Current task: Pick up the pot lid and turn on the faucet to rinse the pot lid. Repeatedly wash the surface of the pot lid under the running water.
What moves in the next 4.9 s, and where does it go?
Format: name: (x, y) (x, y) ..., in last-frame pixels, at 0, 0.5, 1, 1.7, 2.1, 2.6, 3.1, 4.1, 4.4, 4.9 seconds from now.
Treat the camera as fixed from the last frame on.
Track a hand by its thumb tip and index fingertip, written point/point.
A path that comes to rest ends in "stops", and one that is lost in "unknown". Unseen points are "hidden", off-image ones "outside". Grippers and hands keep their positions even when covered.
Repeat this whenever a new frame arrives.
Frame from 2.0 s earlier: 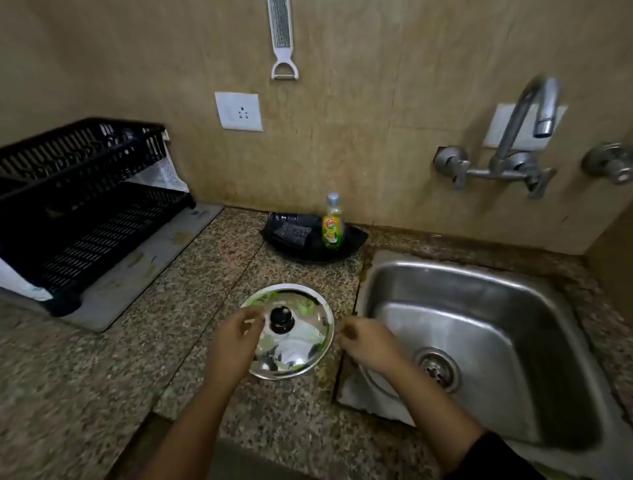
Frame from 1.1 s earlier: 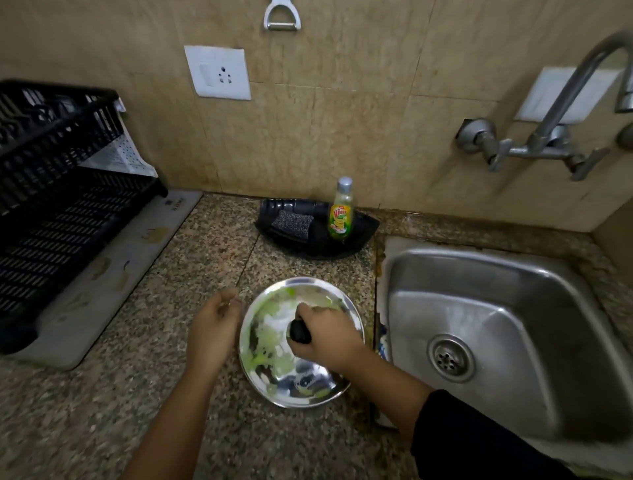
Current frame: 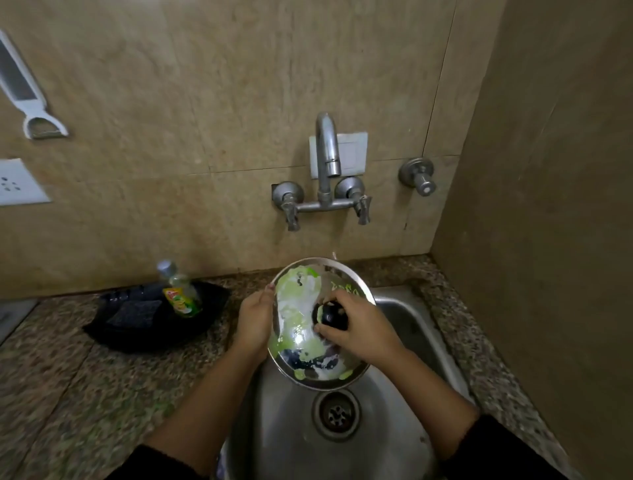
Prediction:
steel pot lid with black knob: (321, 324) (325, 315) (328, 306) (325, 308) (324, 315) (322, 306) (320, 314) (318, 310) (322, 321) (323, 307)
left hand: (270, 285)/(288, 299) (277, 271)/(287, 291) (282, 263)/(295, 273) (283, 267)/(297, 278) (281, 272)/(295, 281) (274, 267)/(288, 278) (287, 261)/(295, 280) (278, 260)/(289, 275) (294, 258)/(303, 275) (279, 261)/(291, 277)
right hand: (316, 325)/(325, 305) (362, 187)/(360, 200) (367, 189)/(359, 212) (334, 272)/(336, 249) (303, 288)/(297, 265) (345, 242)/(344, 250) (310, 259)/(309, 239) (325, 240)/(338, 262) (300, 254)/(328, 270) (324, 256)/(321, 235)

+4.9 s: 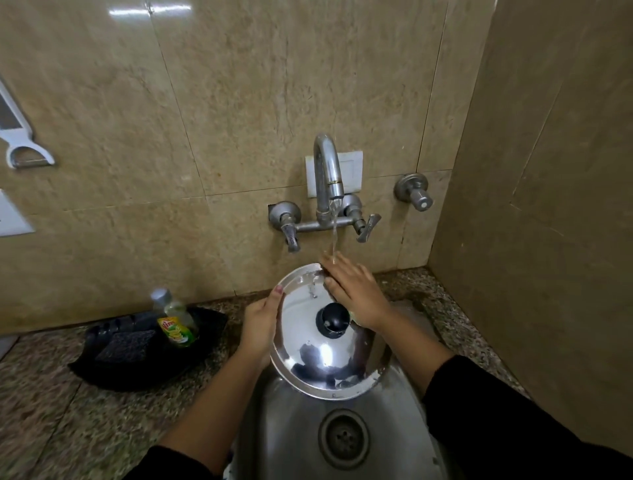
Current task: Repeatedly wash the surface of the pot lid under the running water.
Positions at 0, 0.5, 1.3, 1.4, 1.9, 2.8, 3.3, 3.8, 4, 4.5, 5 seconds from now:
steel pot lid with black knob: (330, 332) (335, 308) (337, 320) (336, 319) (314, 317) (324, 320) (313, 351) (308, 360) (319, 357) (331, 342) (343, 328)
left hand: (281, 284)/(294, 301) (286, 275)/(301, 294) (293, 282)/(298, 311) (290, 281)/(298, 308) (264, 285)/(277, 303) (272, 287)/(286, 304) (267, 307)/(277, 324) (265, 342)/(270, 368) (252, 317)/(279, 339) (274, 310)/(295, 320) (298, 306)/(307, 307)
right hand: (327, 278)/(321, 256) (318, 282)/(323, 279) (346, 260)/(346, 264) (350, 278)/(352, 269) (294, 269)/(298, 271) (319, 255)/(321, 262) (327, 317)/(330, 292) (332, 360)/(321, 348) (328, 328)/(325, 313) (301, 310)/(306, 279) (304, 321)/(305, 283)

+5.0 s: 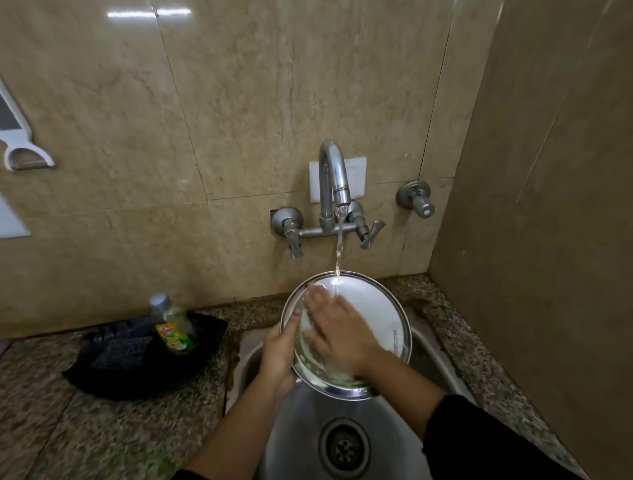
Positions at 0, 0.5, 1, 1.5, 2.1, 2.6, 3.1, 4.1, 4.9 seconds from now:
steel pot lid with black knob: (346, 336) (347, 346) (330, 382) (324, 375) (336, 385) (340, 387) (335, 380) (339, 376) (337, 365)
left hand: (301, 313)/(310, 314) (307, 327)/(312, 321) (310, 352)/(314, 342) (300, 349)/(303, 343) (316, 348)/(318, 341) (319, 355)/(321, 346) (309, 343)/(314, 341) (292, 344)/(309, 357) (286, 338)/(302, 352)
right hand: (307, 328)/(308, 289) (308, 330)/(301, 295) (313, 329)/(320, 330) (320, 314)/(327, 322) (308, 325)/(325, 331) (307, 330)/(323, 333) (325, 313)/(349, 330) (347, 345)/(362, 315) (337, 385)/(338, 345)

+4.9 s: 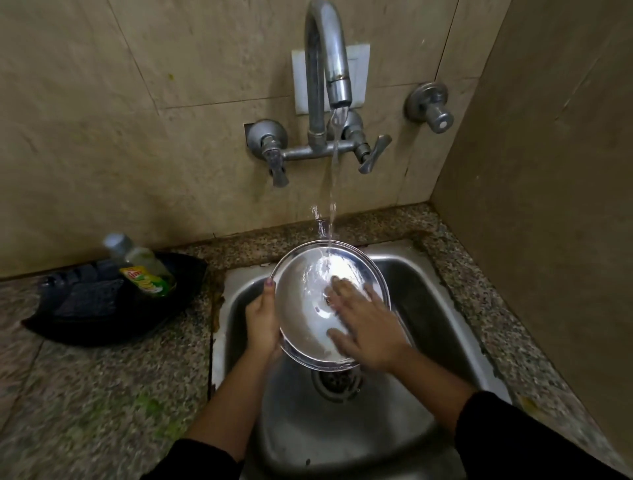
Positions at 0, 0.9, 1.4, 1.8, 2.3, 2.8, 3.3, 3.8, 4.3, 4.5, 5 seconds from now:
steel pot lid with black knob: (330, 306) (330, 297) (326, 300) (333, 301) (343, 319) (326, 313) (336, 319) (333, 321) (332, 312) (332, 321) (304, 293)
left hand: (273, 279)/(291, 294) (271, 270)/(288, 289) (268, 273)/(285, 292) (274, 275)/(292, 290) (295, 282)/(306, 293) (289, 279)/(292, 281) (307, 282)/(312, 276) (313, 278)/(319, 270) (303, 277)/(306, 273) (309, 280)/(316, 273) (262, 274)/(265, 275)
right hand: (331, 325)/(331, 284) (326, 335)/(315, 296) (333, 335)/(328, 293) (302, 337)/(289, 301) (302, 262)/(304, 258) (334, 242)/(341, 257) (316, 249)/(332, 259) (296, 262)/(313, 265) (321, 238)/(345, 253) (289, 260)/(314, 257) (356, 274)/(360, 259)

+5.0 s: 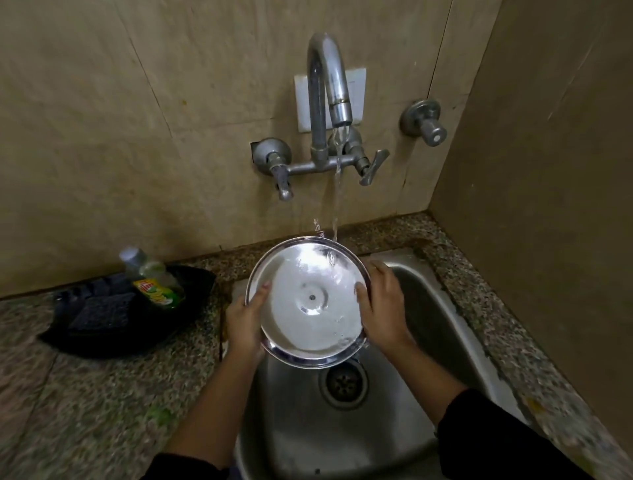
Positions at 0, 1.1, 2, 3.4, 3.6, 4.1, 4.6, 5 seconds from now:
steel pot lid with black knob: (311, 302) (337, 315) (336, 313) (310, 288) (304, 277) (303, 274) (314, 247) (322, 272)
left hand: (270, 284)/(273, 284) (286, 287)/(300, 296) (298, 266)/(306, 285) (256, 262)/(273, 273) (244, 267)/(260, 273) (253, 264)/(270, 272) (303, 241)/(310, 254) (291, 246)/(306, 265)
right hand: (360, 281)/(364, 268) (359, 259)/(370, 276) (322, 233)/(335, 252) (342, 271)/(345, 244) (307, 312)/(310, 276) (320, 296)/(321, 277) (328, 233)/(325, 246) (334, 250)/(339, 251)

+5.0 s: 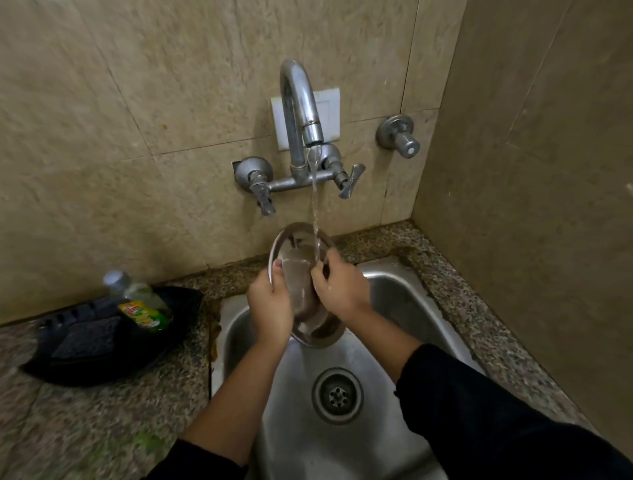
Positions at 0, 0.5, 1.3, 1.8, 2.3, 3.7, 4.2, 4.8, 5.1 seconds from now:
steel pot lid with black knob: (308, 284) (329, 293) (321, 307) (321, 317) (320, 324) (305, 304) (315, 271) (305, 313) (319, 302)
left hand: (275, 260)/(290, 279) (277, 263)/(295, 270) (280, 271)/(290, 283) (280, 268)/(287, 284) (287, 268)/(294, 283) (255, 274)/(269, 282) (268, 266)/(287, 269) (272, 297)/(283, 294) (268, 293)/(286, 308)
right hand: (319, 262)/(324, 263) (288, 286)/(290, 260) (304, 261)/(330, 235) (290, 258)/(308, 258) (306, 244)/(318, 270) (329, 276)/(336, 250) (309, 253)/(332, 250) (312, 359)/(303, 304) (331, 279)/(328, 270)

